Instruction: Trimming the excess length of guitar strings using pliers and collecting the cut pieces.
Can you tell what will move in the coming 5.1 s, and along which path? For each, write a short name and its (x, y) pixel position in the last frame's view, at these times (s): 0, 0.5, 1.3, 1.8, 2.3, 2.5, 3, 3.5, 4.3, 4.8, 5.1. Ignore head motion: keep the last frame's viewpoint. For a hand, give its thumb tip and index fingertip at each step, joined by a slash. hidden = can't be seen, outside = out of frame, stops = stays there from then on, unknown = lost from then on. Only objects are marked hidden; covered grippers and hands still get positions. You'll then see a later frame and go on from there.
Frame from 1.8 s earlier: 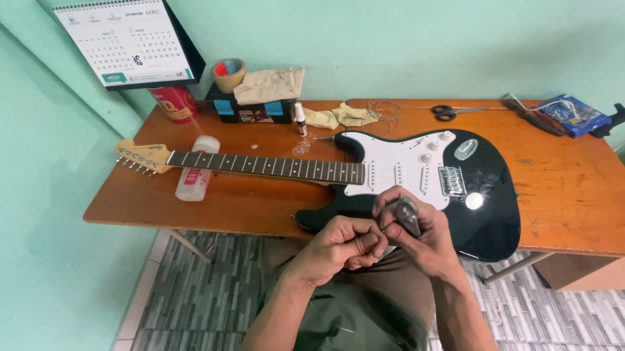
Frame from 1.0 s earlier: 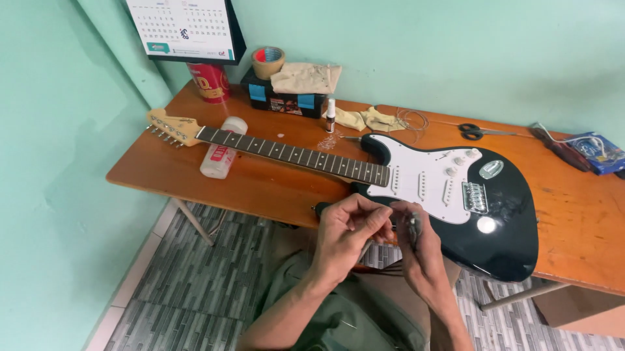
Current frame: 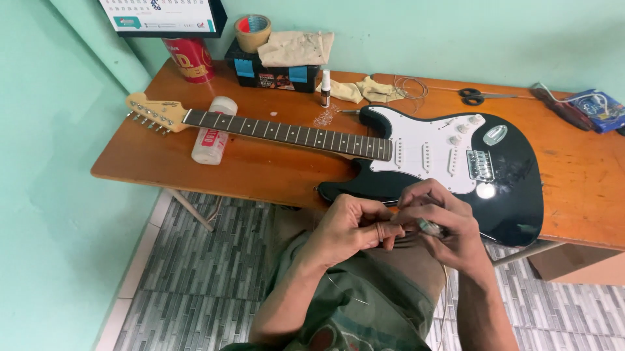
silver metal pliers: (430, 228) (427, 209) (410, 220) (400, 214) (405, 224) (407, 223) (406, 223) (407, 220) (439, 206) (444, 207) (430, 209)
thin metal guitar string: (398, 224) (399, 208) (395, 199) (395, 192) (400, 198) (402, 197) (403, 197) (405, 198) (403, 196) (407, 202) (408, 203)
left hand: (402, 228)/(399, 235) (400, 212)/(404, 212) (390, 194)/(387, 192) (394, 192)/(394, 193) (399, 197)/(399, 197) (401, 198)/(399, 197) (402, 200)/(403, 199) (405, 201)/(406, 200) (398, 197)/(398, 195) (403, 204)/(404, 203) (405, 208)/(405, 206)
right hand: (404, 229)/(395, 221) (403, 208)/(405, 208) (406, 247)/(392, 242) (401, 236)/(395, 237) (404, 257)/(400, 264) (407, 259)/(405, 268) (410, 255)/(400, 243) (402, 250)/(393, 244) (421, 215)/(410, 218) (418, 199)/(410, 201) (413, 209)/(410, 209)

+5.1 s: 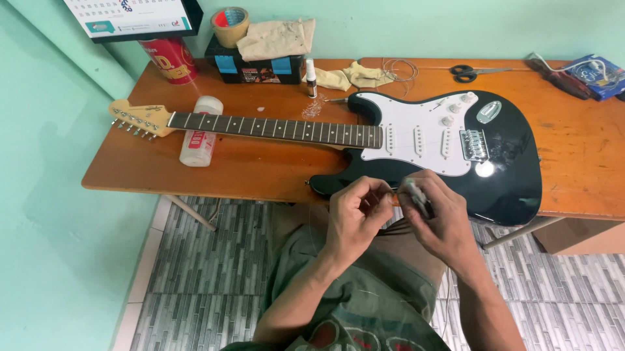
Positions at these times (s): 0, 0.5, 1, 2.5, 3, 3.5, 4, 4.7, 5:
silver metal pliers: (418, 197) (416, 194) (441, 192) (410, 224) (415, 213) (410, 221) (405, 234) stops
thin metal guitar string: (395, 192) (392, 194) (388, 192) (393, 200) (394, 196) (394, 200) (395, 208) (394, 196) (392, 197)
right hand: (401, 198)/(398, 198) (397, 193)/(392, 196) (410, 199)/(399, 195) (426, 250)/(405, 246) (412, 241)/(425, 252) (413, 244)/(406, 253) (414, 257)/(407, 258) (430, 253)/(413, 258) (430, 253)/(416, 261)

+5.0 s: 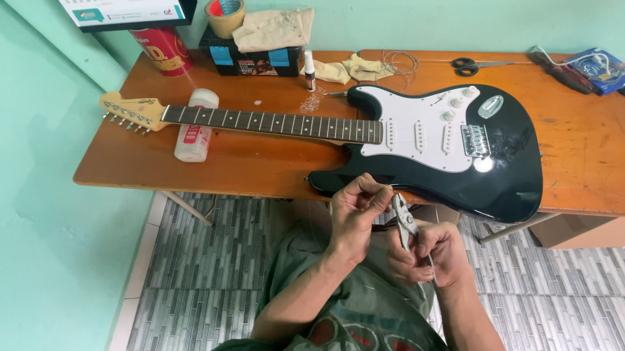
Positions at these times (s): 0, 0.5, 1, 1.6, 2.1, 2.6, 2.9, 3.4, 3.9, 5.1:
silver metal pliers: (405, 224) (412, 224) (410, 218) (411, 213) (408, 211) (408, 209) (402, 215) (406, 212) (404, 212) (398, 217)
right hand: (431, 247)/(416, 255) (441, 242)/(422, 254) (418, 245)/(407, 236) (408, 242)/(411, 255) (406, 231)/(410, 247) (404, 231)/(401, 242) (392, 223)/(390, 240) (405, 246)/(387, 233) (403, 249)/(383, 237) (411, 255)/(385, 242)

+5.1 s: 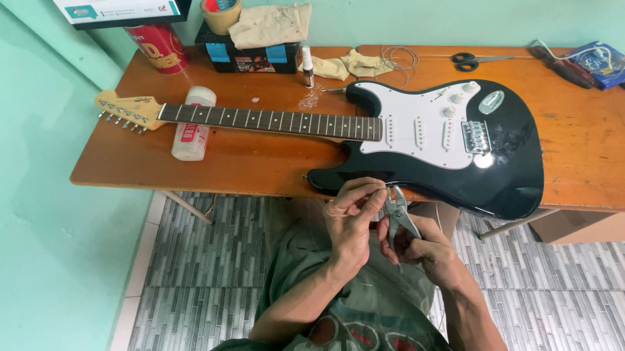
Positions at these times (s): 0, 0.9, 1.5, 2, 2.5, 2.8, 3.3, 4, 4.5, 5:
silver metal pliers: (397, 215) (408, 214) (417, 206) (386, 203) (339, 231) (461, 206) (419, 196) (383, 201) (394, 195) (407, 203)
thin metal guitar string: (388, 187) (390, 188) (322, 179) (311, 148) (279, 143) (273, 144) (394, 187) (377, 209) (383, 203) (363, 191)
left hand: (384, 198)/(380, 190) (385, 202)/(386, 197) (319, 181)/(322, 174) (302, 152)/(307, 151) (277, 157)/(279, 138) (270, 157)/(270, 143) (391, 217)/(397, 194) (387, 222)/(381, 227) (380, 210)/(381, 204) (358, 190)/(362, 190)
right hand: (412, 254)/(384, 241) (419, 244)/(403, 243) (416, 239)/(401, 228) (389, 234)/(379, 228) (349, 261)/(342, 257) (464, 238)/(453, 236) (427, 230)/(416, 234) (402, 226)/(400, 241) (408, 223)/(398, 233) (406, 235)/(392, 222)

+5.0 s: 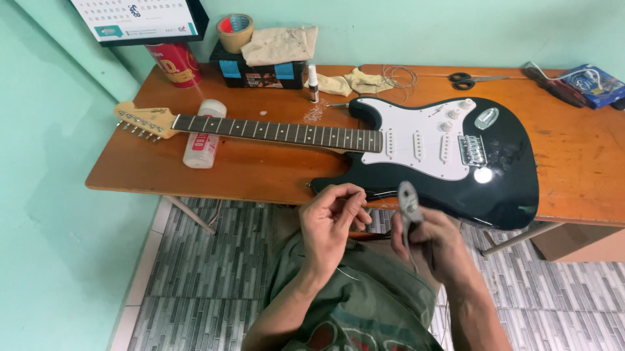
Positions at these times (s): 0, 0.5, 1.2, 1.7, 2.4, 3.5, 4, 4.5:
silver metal pliers: (409, 211) (397, 239) (390, 234) (388, 233) (391, 227) (398, 225) (396, 226) (391, 225)
thin metal guitar string: (367, 196) (367, 210) (373, 215) (372, 212) (375, 210) (382, 219) (376, 218) (373, 209)
left hand: (362, 195)/(366, 195) (360, 208)/(354, 205) (369, 213)/(366, 216) (366, 212)/(365, 213) (370, 213)/(371, 213) (383, 222)/(386, 227) (375, 217)/(378, 225) (368, 211)/(376, 208)
right hand: (409, 241)/(395, 228) (418, 266)/(391, 262) (402, 256)/(379, 261) (401, 254)/(380, 254) (401, 250)/(394, 242) (400, 240)/(402, 247) (403, 237)/(405, 233) (403, 254)/(385, 252)

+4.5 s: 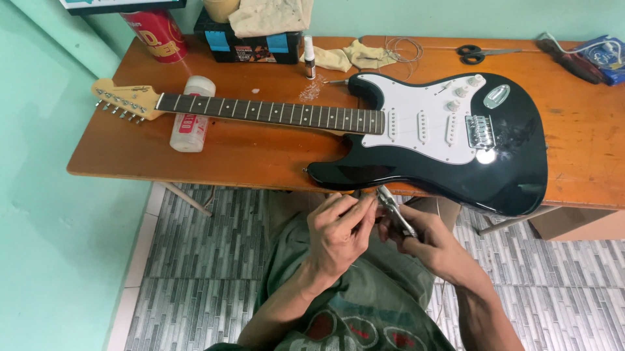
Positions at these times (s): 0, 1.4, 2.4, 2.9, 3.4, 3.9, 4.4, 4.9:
silver metal pliers: (394, 212) (395, 209) (397, 212) (399, 217) (397, 218) (395, 215) (420, 202) (403, 210)
thin metal guitar string: (377, 197) (379, 199) (382, 205) (382, 210) (379, 204) (376, 200) (375, 202) (385, 212)
left hand: (372, 198)/(380, 195) (374, 201)/(380, 198) (376, 206)/(384, 205) (380, 212)/(384, 212) (377, 204)/(382, 203) (372, 202)/(376, 201) (370, 205)/(374, 203) (385, 218)/(386, 216)
right hand: (406, 242)/(388, 241) (411, 223)/(406, 223) (408, 228)/(396, 226) (408, 240)/(391, 237) (404, 241)/(388, 236) (389, 218)/(389, 224) (394, 212)/(390, 204) (394, 213)/(393, 212)

